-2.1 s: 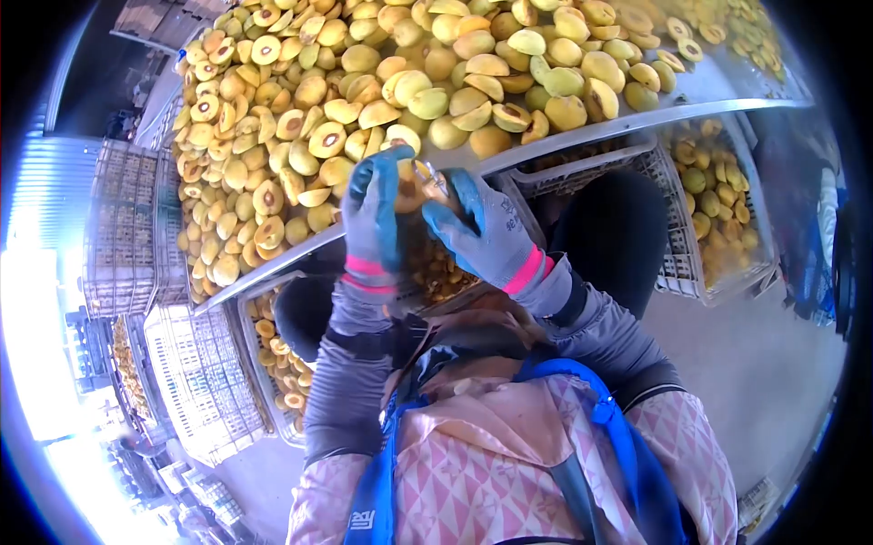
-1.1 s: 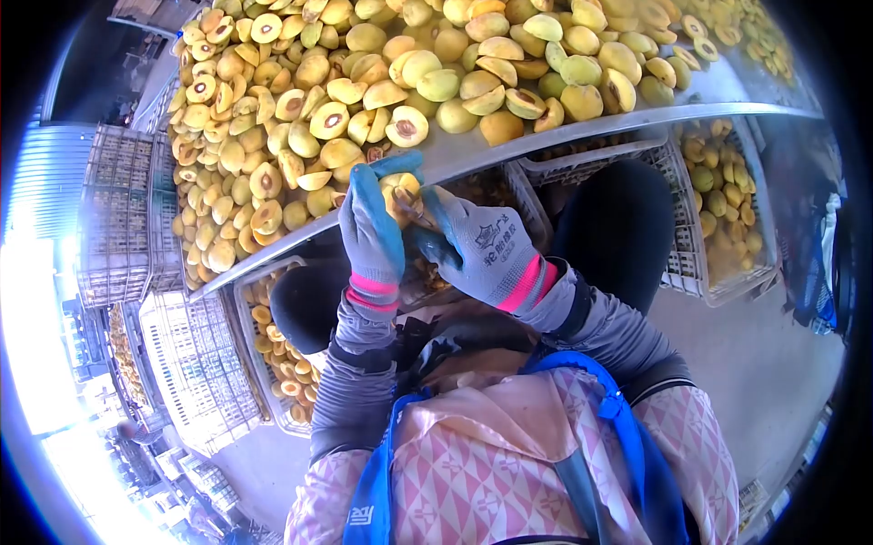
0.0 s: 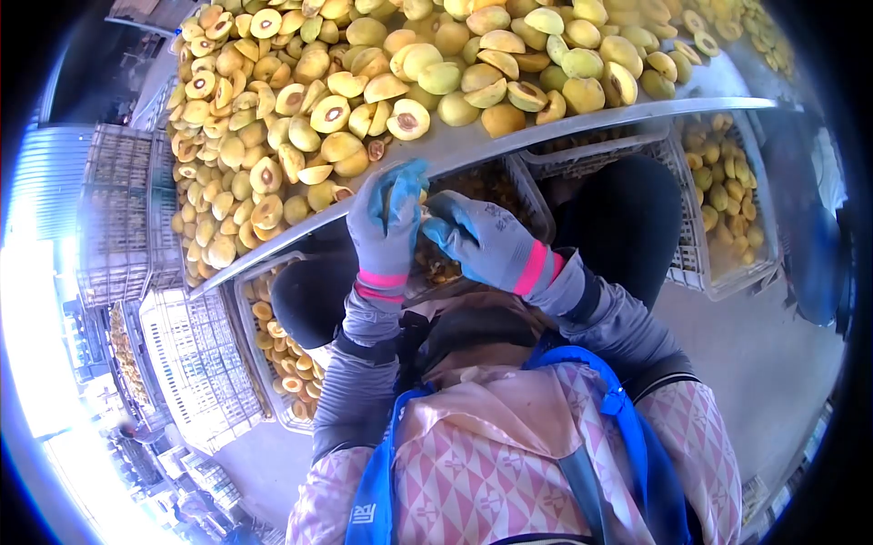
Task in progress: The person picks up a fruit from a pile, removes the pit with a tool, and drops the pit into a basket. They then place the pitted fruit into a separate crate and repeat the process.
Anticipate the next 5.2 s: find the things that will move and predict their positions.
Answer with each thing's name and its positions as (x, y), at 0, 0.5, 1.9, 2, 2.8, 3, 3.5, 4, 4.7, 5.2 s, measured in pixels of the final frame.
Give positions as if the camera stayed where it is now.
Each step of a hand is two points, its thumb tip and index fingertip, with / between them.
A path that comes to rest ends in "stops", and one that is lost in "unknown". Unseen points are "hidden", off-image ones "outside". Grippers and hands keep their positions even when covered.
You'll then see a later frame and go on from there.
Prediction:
metal pitting knife with wooden handle: (427, 215) (420, 239) (438, 194) (433, 180) (416, 225) (421, 219) (424, 229) (427, 239) (426, 231) (413, 176)
yellow peach half: (406, 204) (304, 260) hidden hidden hidden hidden hidden hidden hidden hidden
yellow peach half: (408, 120) (408, 120) (404, 177) (391, 182) (395, 212) (400, 208) (414, 202) (416, 210) hidden hidden
yellow peach half: (341, 147) (341, 147) (341, 147) (341, 147) (341, 147) (341, 147) (341, 147) (341, 147) (341, 147) (379, 151)
left hand: (412, 185)/(406, 161) (259, 236)/(295, 227) (411, 149)/(393, 137) (423, 158)/(369, 129) (430, 194)/(381, 141) (410, 171)/(400, 151) (393, 191)/(408, 164) (395, 177)/(425, 178) (279, 214)/(267, 184) (338, 154)/(342, 132)
right hand: (426, 224)/(432, 209) (426, 243)/(427, 209) (431, 188)/(428, 180) (426, 202)/(431, 180) (419, 245)/(423, 205) (421, 244)/(429, 210) (422, 247)/(423, 241) (428, 228)/(425, 241) (438, 246)/(450, 228) (418, 196)/(422, 182)

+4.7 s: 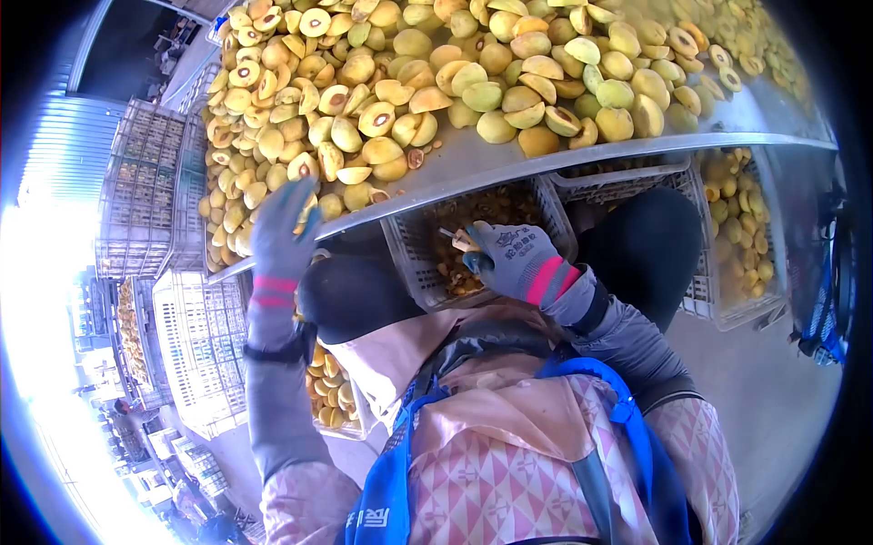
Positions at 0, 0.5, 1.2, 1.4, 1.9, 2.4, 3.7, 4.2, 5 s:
metal pitting knife with wooden handle: (460, 240) (456, 185) (510, 148) (502, 153) (463, 181) (458, 197) (471, 251) (470, 216) (455, 188)
yellow peach half: (382, 150) (422, 159) (462, 153) (455, 152) (436, 173) (444, 181) (270, 283) hidden hidden
yellow peach half: (377, 119) (377, 119) (377, 119) (377, 119) (377, 119) (377, 119) (377, 119) (378, 116) (430, 182)
left hand: (319, 208)/(312, 177) (383, 157)/(389, 137) (465, 155)/(455, 123) (461, 152)/(449, 137) (457, 171)/(436, 135) (435, 167)/(433, 146) (265, 271)/(262, 263) (381, 126)/(375, 94) (441, 172)/(422, 147)
right hand: (470, 255)/(482, 239) (460, 204)/(463, 192) (511, 160)/(505, 154) (499, 167)/(497, 168) (462, 196)/(469, 172) (462, 221)/(468, 186) (483, 258)/(486, 230) (472, 234)/(486, 215) (454, 216)/(463, 178)

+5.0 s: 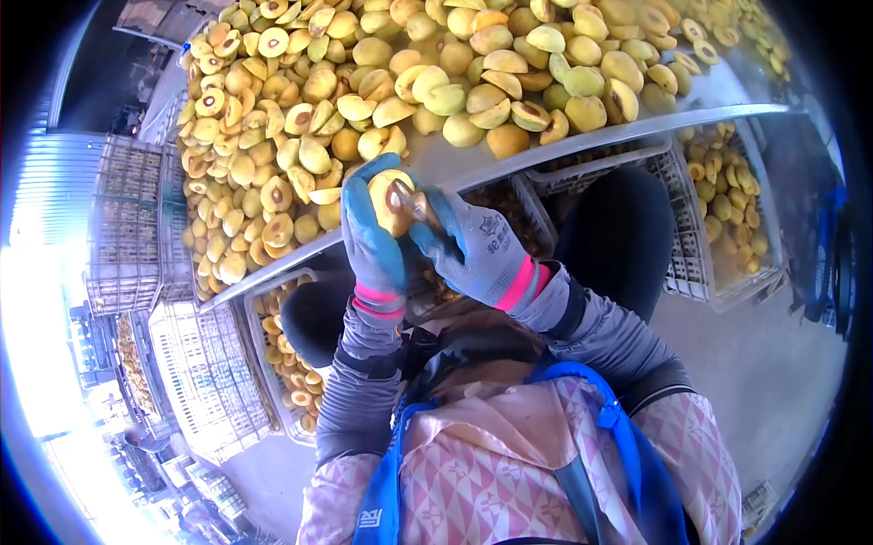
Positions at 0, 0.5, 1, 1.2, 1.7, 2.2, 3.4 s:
metal pitting knife with wooden handle: (416, 204) (418, 229) (422, 230) (426, 236) (428, 241) (429, 248) (434, 258)
yellow peach half: (391, 200) (397, 215) (403, 214) (408, 217) (412, 222) (419, 220) (431, 236)
left hand: (401, 188)/(381, 163) (398, 193)/(396, 181) (387, 190)/(394, 182) (409, 196)/(401, 177) (408, 205)/(391, 197) (414, 198)/(396, 171) (420, 227)/(430, 208)
right hand: (417, 233)/(423, 193) (421, 253)/(429, 218) (425, 257)/(432, 226) (428, 254)/(435, 223) (429, 261)/(438, 232) (427, 268)/(429, 236) (445, 259)/(441, 272)

